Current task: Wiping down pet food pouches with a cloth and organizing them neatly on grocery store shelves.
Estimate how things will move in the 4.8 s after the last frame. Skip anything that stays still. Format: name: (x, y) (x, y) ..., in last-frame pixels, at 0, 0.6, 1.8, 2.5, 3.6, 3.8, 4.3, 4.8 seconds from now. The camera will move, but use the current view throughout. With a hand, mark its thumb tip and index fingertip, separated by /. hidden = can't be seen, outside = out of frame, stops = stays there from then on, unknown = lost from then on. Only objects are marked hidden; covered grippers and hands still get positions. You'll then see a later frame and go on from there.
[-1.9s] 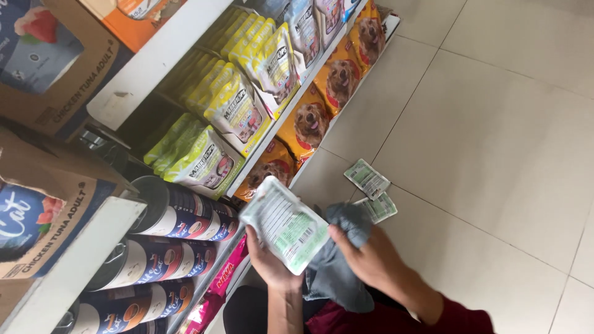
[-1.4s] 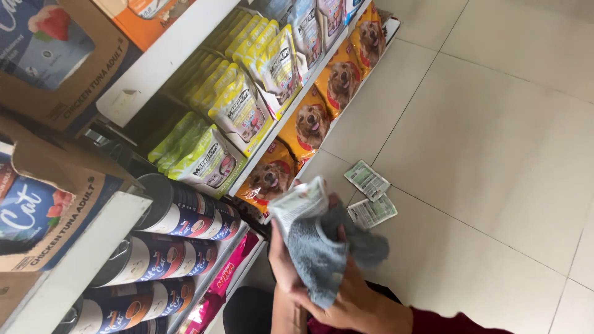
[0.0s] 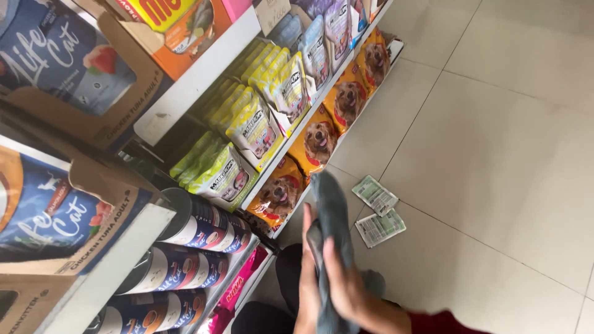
gray-blue cloth: (334, 237) (332, 283) outside (113, 283) (352, 203) (394, 192) (405, 229) (377, 228)
green and blue Life Cat pouch: (316, 243) (315, 223) outside outside hidden hidden hidden hidden
green and blue Life Cat pouch: (381, 227) (381, 227) (381, 227) (381, 227) (381, 227) (381, 227) (380, 213) (348, 209)
left hand: (309, 239)/(306, 208) (307, 222)/(288, 192) outside outside (320, 217)/(315, 179) (361, 226)/(357, 207) (366, 246)/(361, 234) (343, 228)/(337, 221)
right hand: (326, 297)/(325, 275) (321, 249)/(313, 228) outside (67, 250)/(69, 243) (303, 158)/(313, 158) (379, 167)/(379, 167) (376, 235)/(365, 220) (358, 218)/(356, 214)

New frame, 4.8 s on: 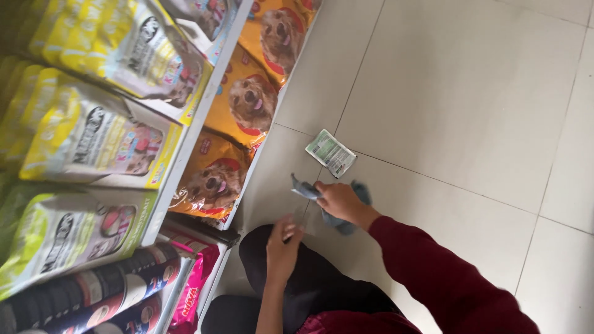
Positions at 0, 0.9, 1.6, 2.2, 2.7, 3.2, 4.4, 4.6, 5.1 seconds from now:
gray-blue cloth: (342, 206) (289, 275) (301, 267) (260, 303) (275, 304) (321, 246) outside (292, 309) (283, 289)
green and blue Life Cat pouch: (306, 191) (269, 227) (280, 298) (231, 258) (266, 250) (308, 240) (305, 306) (296, 272) hidden
left hand: (298, 229)/(292, 217) (233, 264)/(276, 230) (241, 276)/(281, 243) (206, 282)/(260, 247) (214, 302)/(245, 251) outside/(271, 324) (247, 312)/(213, 270) (282, 298)/(244, 290) outside/(278, 275)
right hand: (319, 199)/(316, 194) (274, 309)/(264, 280) (266, 219)/(268, 234) outside/(233, 299) (229, 297)/(237, 258) (305, 231)/(297, 198) (296, 320)/(277, 300) (296, 276)/(270, 273) (306, 291)/(289, 276)

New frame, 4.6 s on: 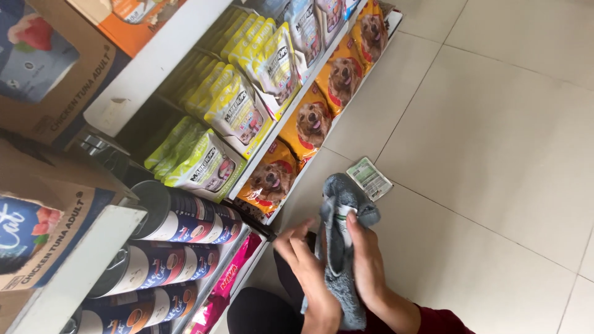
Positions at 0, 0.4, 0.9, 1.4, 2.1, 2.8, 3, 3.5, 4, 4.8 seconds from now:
gray-blue cloth: (342, 243) (337, 227) (347, 220) (337, 221) (314, 245) (227, 316) (182, 327) outside outside (203, 287)
green and blue Life Cat pouch: (345, 223) hidden hidden hidden (293, 204) (168, 267) outside hidden outside hidden
left hand: (333, 238)/(310, 220) (332, 251)/(334, 217) (351, 265)/(352, 221) unknown
right hand: (351, 214)/(326, 219) (354, 231)/(338, 228) (366, 221)/(348, 215) (347, 230)/(349, 216) (320, 228)/(320, 219) (264, 236)/(260, 216) (107, 308)/(98, 264) outside outside (204, 323)/(190, 246)

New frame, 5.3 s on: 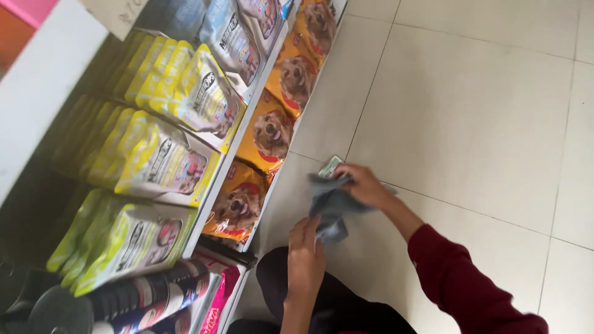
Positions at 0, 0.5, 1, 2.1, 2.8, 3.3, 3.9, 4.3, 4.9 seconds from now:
gray-blue cloth: (334, 199) (368, 170) (304, 197) (274, 298) outside (247, 330) outside outside outside
green and blue Life Cat pouch: (329, 168) hidden hidden (255, 268) (196, 327) (199, 317) outside (203, 315) outside
left hand: (316, 243)/(319, 220) (320, 260)/(320, 247) (314, 234)/(296, 216) (259, 328)/(268, 286) outside/(228, 329) outside outside outside outside
right hand: (339, 189)/(334, 176) (326, 184)/(339, 154) (309, 214)/(310, 213) outside/(247, 300) outside outside (313, 294)/(312, 301) outside outside

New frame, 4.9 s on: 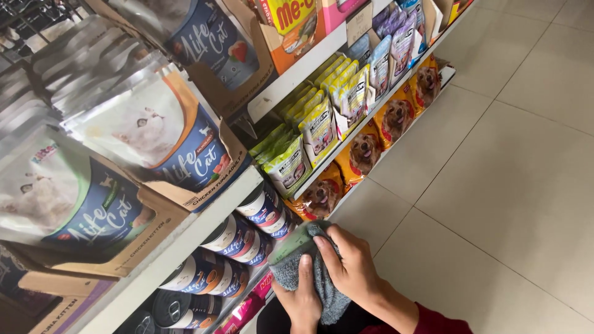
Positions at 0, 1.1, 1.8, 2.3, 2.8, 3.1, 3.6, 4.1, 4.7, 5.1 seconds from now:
gray-blue cloth: (316, 274) (320, 252) (382, 201) (348, 198) (353, 207) (360, 216) (376, 199) (383, 185) (354, 266) (194, 256)
green and blue Life Cat pouch: (295, 243) (282, 236) (347, 246) (356, 246) (325, 235) (314, 228) (321, 218) (329, 186) (290, 216) (28, 263)
left hand: (306, 256)/(301, 245) (268, 255)/(256, 252) (328, 254)/(339, 243) (349, 262)/(344, 238) (322, 233)/(305, 227) (315, 224)/(301, 215) (337, 234)/(321, 213) (337, 196)/(330, 182) (274, 243)/(280, 225) (75, 266)/(65, 251)
right hand: (320, 239)/(313, 234) (334, 245)/(338, 227) (381, 183)/(383, 181) (345, 213)/(349, 192) (373, 216)/(332, 206) (338, 254)/(327, 227) (380, 207)/(369, 196) (382, 203)/(380, 177) (296, 247)/(290, 212) (110, 233)/(124, 201)

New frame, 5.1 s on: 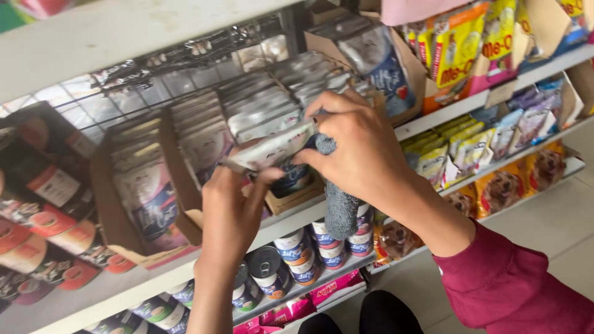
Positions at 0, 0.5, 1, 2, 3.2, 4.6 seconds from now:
gray-blue cloth: (340, 195) (336, 187) (346, 182) (274, 202) (324, 207) hidden
bunch of orange and blue Life Cat pouches: (339, 93) (339, 93) (339, 93) (339, 93) (346, 126) (434, 293)
left hand: (274, 170)/(265, 161) (269, 172)/(245, 141) (274, 180)/(242, 113) (309, 202)/(288, 161) (320, 224)/(307, 201) (390, 263)/(381, 235)
right hand: (296, 159)/(312, 143) (295, 157)/(308, 124) (303, 142)/(292, 128) (266, 232)/(249, 162) (362, 128)/(359, 117) (437, 294)/(436, 282)

